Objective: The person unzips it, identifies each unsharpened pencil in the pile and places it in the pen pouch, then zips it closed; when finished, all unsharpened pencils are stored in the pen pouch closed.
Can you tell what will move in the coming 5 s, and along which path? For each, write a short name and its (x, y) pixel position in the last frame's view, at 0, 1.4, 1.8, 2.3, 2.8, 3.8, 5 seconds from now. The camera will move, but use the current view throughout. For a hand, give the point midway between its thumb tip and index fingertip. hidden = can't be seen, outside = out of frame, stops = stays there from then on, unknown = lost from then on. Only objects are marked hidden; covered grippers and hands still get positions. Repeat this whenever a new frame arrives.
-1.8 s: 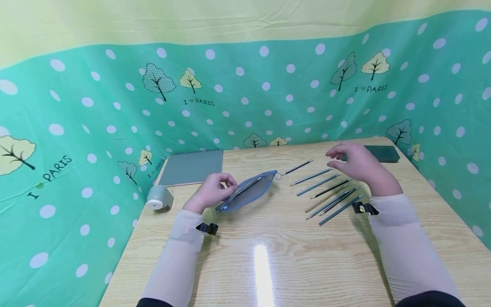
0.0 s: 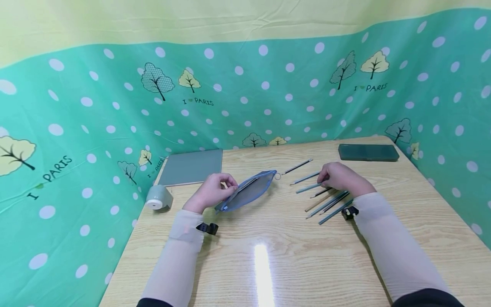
teal unsharpened pencil: (315, 185) (306, 170) (299, 173) (289, 177) (280, 183) (259, 191) (245, 197)
right hand: (318, 185) (315, 170) (308, 170) (299, 174) (289, 181) (267, 186) (252, 192)

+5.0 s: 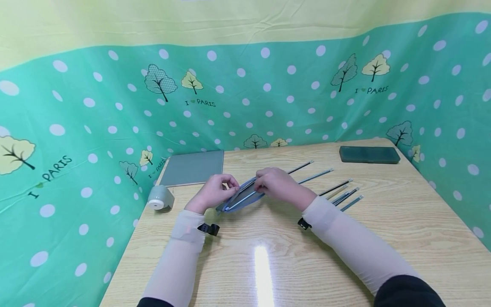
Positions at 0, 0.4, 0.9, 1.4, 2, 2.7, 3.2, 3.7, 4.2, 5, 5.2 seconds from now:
right hand: (253, 192) (252, 192) (258, 192) (264, 194) (263, 184) (271, 182) (289, 176) (310, 170) (321, 166) (329, 175) (326, 185)

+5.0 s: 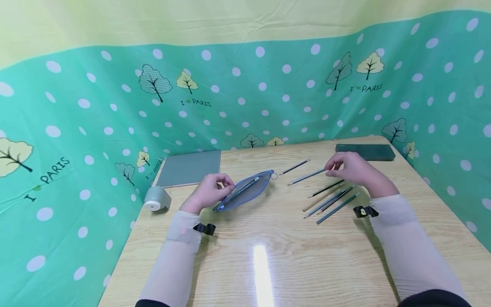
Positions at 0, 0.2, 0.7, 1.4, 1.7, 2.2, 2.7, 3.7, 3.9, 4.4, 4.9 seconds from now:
natural wood unsharpened pencil: (323, 198) (323, 198) (319, 201) (318, 200) (316, 200) (317, 199) (316, 191) (307, 185) (303, 184) (289, 184) (277, 183)
right hand: (325, 173) (322, 183) (319, 199) (318, 200) (318, 200) (317, 199) (315, 191) (309, 184) (311, 182) (299, 179) (290, 179)

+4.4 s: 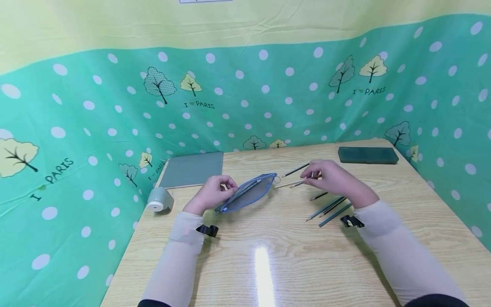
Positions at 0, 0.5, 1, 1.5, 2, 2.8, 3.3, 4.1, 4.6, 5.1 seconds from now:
natural wood unsharpened pencil: (296, 182) (285, 183) (271, 185) (261, 192) (251, 196) (245, 198) stops
right hand: (302, 181) (293, 181) (281, 185) (270, 187) (258, 192) (249, 195) (252, 191) (257, 191) (257, 186) (258, 185)

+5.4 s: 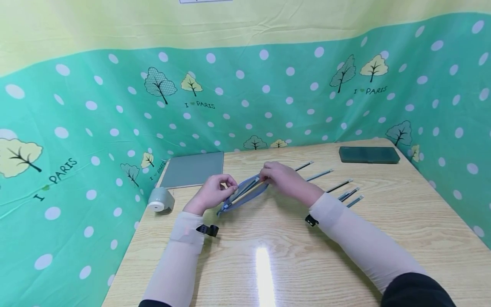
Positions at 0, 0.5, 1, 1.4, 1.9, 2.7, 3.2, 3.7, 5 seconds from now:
teal unsharpened pencil: (354, 203) (354, 203) (354, 203) (354, 203) (354, 203) (354, 203) (354, 203) (354, 203) (347, 211)
right hand: (260, 184) (258, 186) (259, 186) (260, 184) (265, 182) (295, 178) (320, 183) (337, 192) (350, 205)

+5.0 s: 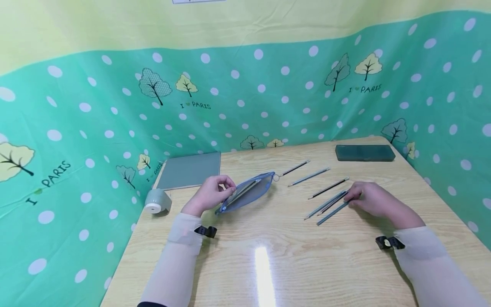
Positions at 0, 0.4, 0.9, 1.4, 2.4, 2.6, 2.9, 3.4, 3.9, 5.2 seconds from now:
teal unsharpened pencil: (337, 211) (335, 211) (336, 216) (334, 217) (323, 205) (319, 197) (311, 191) (288, 188) (273, 189) (243, 199)
right hand: (346, 203) (346, 205) (348, 208) (349, 210) (344, 196) (341, 191) (333, 186) (314, 181) (295, 181) (257, 191)

